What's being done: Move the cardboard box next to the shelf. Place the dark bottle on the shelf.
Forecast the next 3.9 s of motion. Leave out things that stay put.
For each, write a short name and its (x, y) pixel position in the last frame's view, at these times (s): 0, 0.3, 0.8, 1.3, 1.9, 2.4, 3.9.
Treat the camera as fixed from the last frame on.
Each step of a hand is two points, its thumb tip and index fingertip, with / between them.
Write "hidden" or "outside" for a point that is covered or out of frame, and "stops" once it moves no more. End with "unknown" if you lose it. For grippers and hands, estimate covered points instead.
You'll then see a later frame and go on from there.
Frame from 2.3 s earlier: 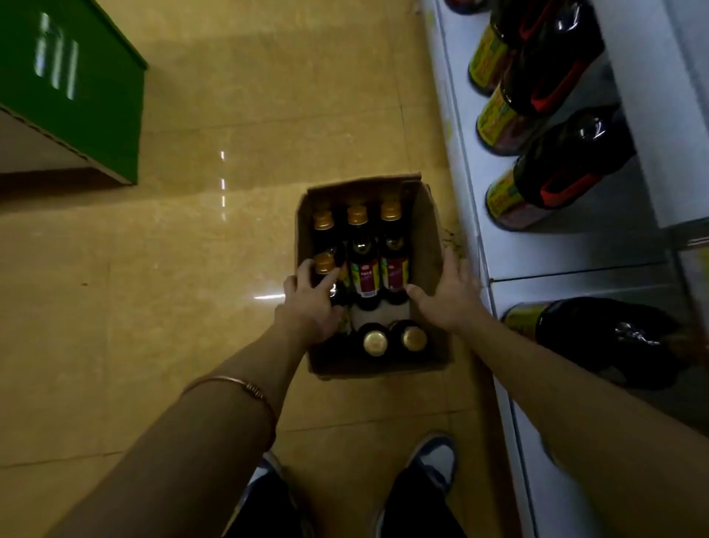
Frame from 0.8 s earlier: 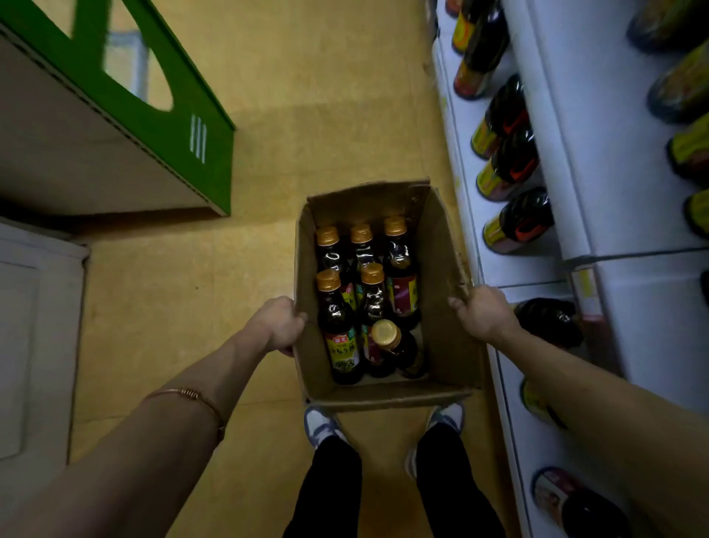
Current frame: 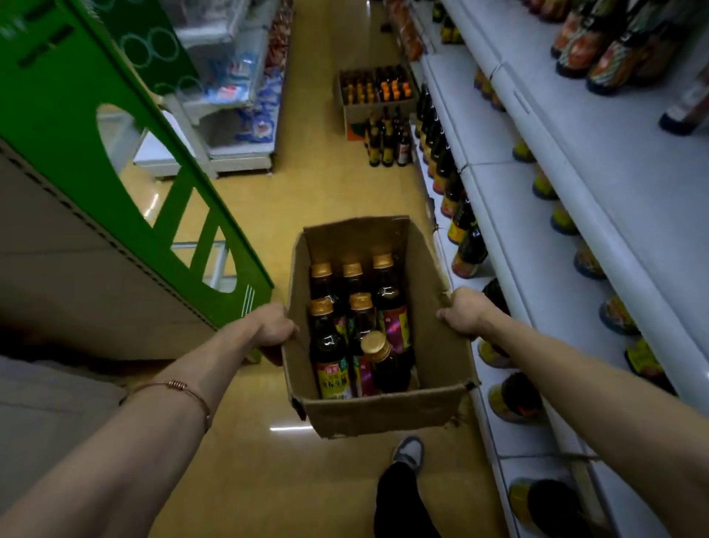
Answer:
open cardboard box: (377, 325) (393, 248) (393, 157) (392, 108) (389, 85) (383, 113) (380, 150)
left hand: (298, 328)/(296, 336) (328, 256)/(325, 262) (343, 157)/(341, 160) (349, 110)/(348, 115) (354, 87)/(352, 93) (353, 116)/(353, 117) (361, 155)/(356, 157)
right hand: (437, 307)/(451, 316) (443, 239)/(457, 244) (435, 152)/(442, 160) (426, 108)/(431, 116) (417, 90)/(420, 97) (409, 119)/(412, 127) (395, 153)/(401, 148)

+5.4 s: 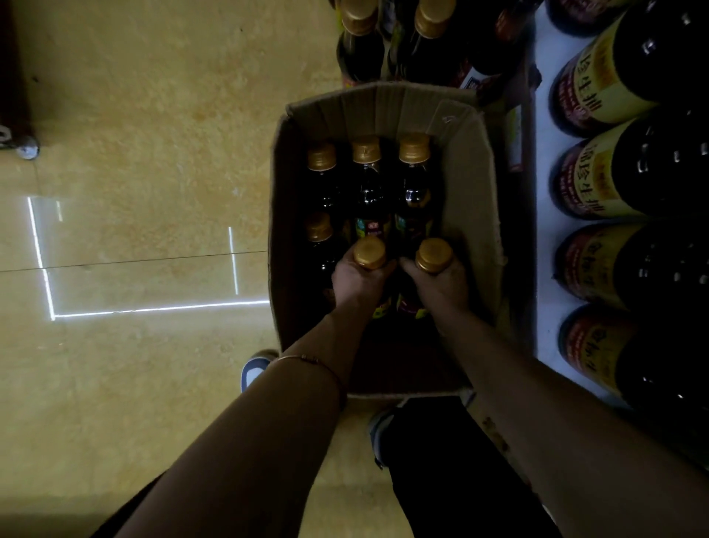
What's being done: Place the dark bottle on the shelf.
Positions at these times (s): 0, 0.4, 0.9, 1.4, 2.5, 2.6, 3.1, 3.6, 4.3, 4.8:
dark soy sauce bottle with gold cap: (372, 283) (347, 274) hidden hidden hidden hidden hidden hidden hidden hidden
dark soy sauce bottle with gold cap: (421, 283) (430, 252) hidden hidden hidden hidden hidden hidden hidden hidden
left hand: (395, 262)/(375, 248) (448, 206)/(409, 208) unknown
right hand: (403, 259)/(422, 246) (442, 214)/(460, 211) unknown

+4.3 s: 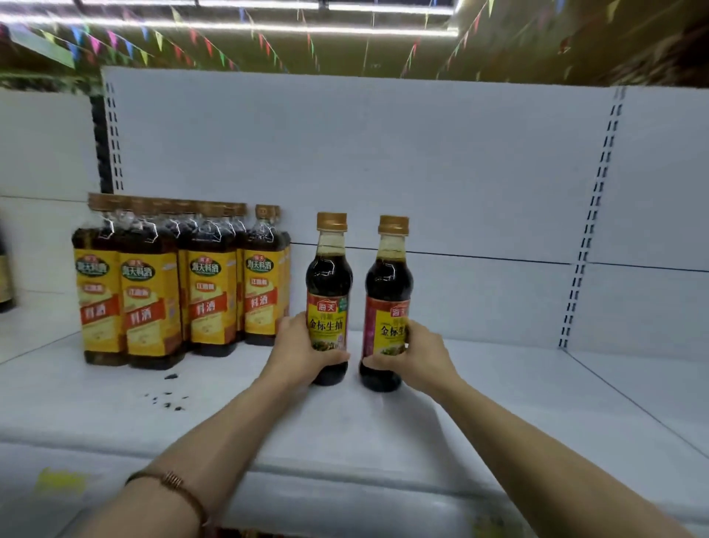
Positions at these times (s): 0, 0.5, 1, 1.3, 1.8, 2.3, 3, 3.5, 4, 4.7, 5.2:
dark soy sauce bottle with gold cap: (328, 302) (312, 283) (310, 278) stops
dark soy sauce bottle with gold cap: (387, 307) (355, 286) (353, 280) stops
left hand: (354, 356)/(325, 320) (327, 326)/(305, 308) (321, 317)/(297, 302) (320, 318)/(294, 303) (321, 315)/(296, 298) (312, 323)/(312, 300) (101, 537)/(101, 530) unknown
right hand: (361, 361)/(379, 334) (334, 326)/(358, 311) (332, 317)/(360, 305) (331, 316)/(361, 303) (332, 317)/(363, 304) (335, 300)/(349, 299) (8, 516)/(21, 506) unknown

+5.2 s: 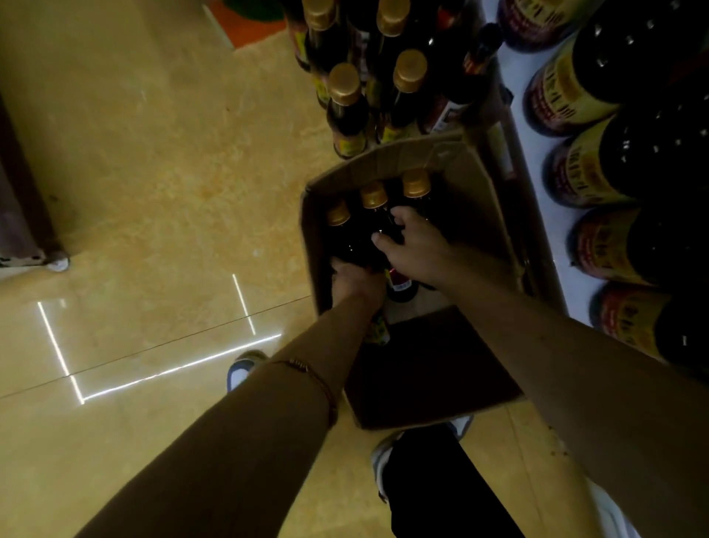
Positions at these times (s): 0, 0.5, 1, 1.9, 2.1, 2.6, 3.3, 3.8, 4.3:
dark soy sauce bottle with gold cap: (368, 305) (362, 296) (375, 328) hidden hidden hidden hidden hidden hidden
dark soy sauce bottle with gold cap: (389, 242) (384, 242) (419, 288) hidden hidden hidden hidden hidden hidden
left hand: (373, 267)/(336, 262) (383, 297)/(368, 286) (402, 323)/(379, 291) unknown
right hand: (372, 231)/(390, 205) (359, 221)/(375, 201) (399, 278)/(410, 258) unknown

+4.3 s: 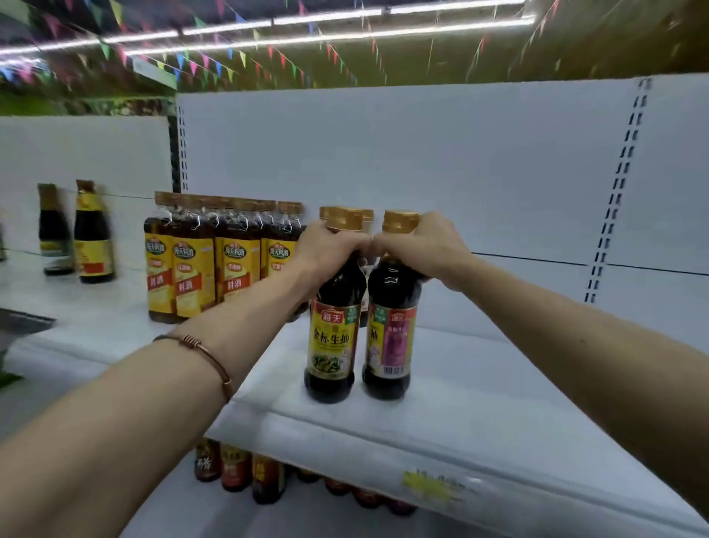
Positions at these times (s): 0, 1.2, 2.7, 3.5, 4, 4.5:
dark soy sauce bottle with gold cap: (336, 307) (329, 293) (319, 275) (321, 272) (321, 272) (316, 279)
dark soy sauce bottle with gold cap: (392, 307) (393, 299) (361, 279) (359, 277) (357, 276) (353, 275)
left hand: (371, 252)/(372, 258) (345, 333)/(331, 297) (327, 317)/(303, 298) (328, 312)/(306, 294) (328, 312)/(308, 302) (296, 317)/(289, 315)
right hand: (370, 247)/(389, 253) (364, 309)/(388, 304) (337, 320)/(359, 308) (335, 317)/(355, 303) (335, 318)/(352, 304) (327, 298)/(334, 317)

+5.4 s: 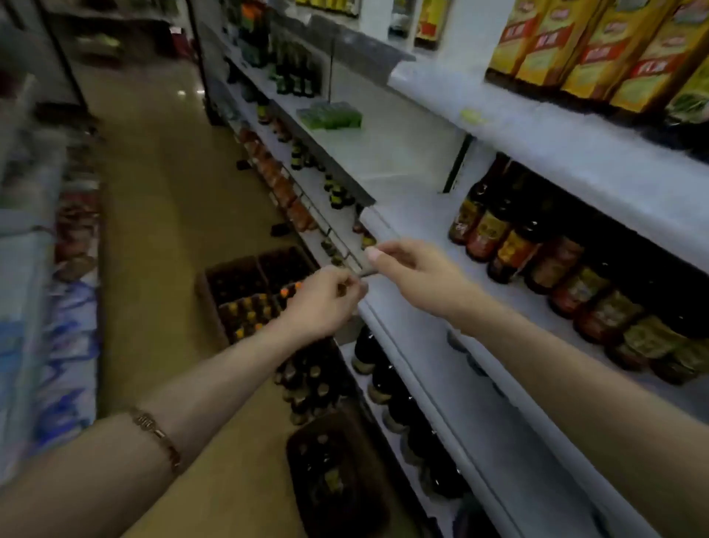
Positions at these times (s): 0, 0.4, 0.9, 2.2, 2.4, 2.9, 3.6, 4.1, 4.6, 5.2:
dark soy sauce bottle with gold cap: (310, 475) (310, 475) (310, 475) (315, 491) (317, 492) (321, 456) (364, 375) (465, 266) (636, 137) outside
dark soy sauce bottle with gold cap: (330, 468) (330, 468) (330, 468) (337, 480) (342, 479) (356, 447) (430, 365) (609, 266) outside outside
left hand: (367, 276)/(358, 300) (341, 371)/(341, 381) (324, 451)/(317, 436) (324, 492)/(309, 476) (327, 497)/(309, 470) (333, 455)/(324, 441) (410, 341)/(386, 352) (520, 208)/(511, 218) outside outside
right hand: (367, 244)/(363, 245) (347, 352)/(345, 354) (338, 436)/(340, 431) (327, 475)/(336, 469) (335, 487)/(337, 469) (350, 449)/(350, 437) (408, 329)/(417, 334) (567, 153)/(570, 183) outside outside

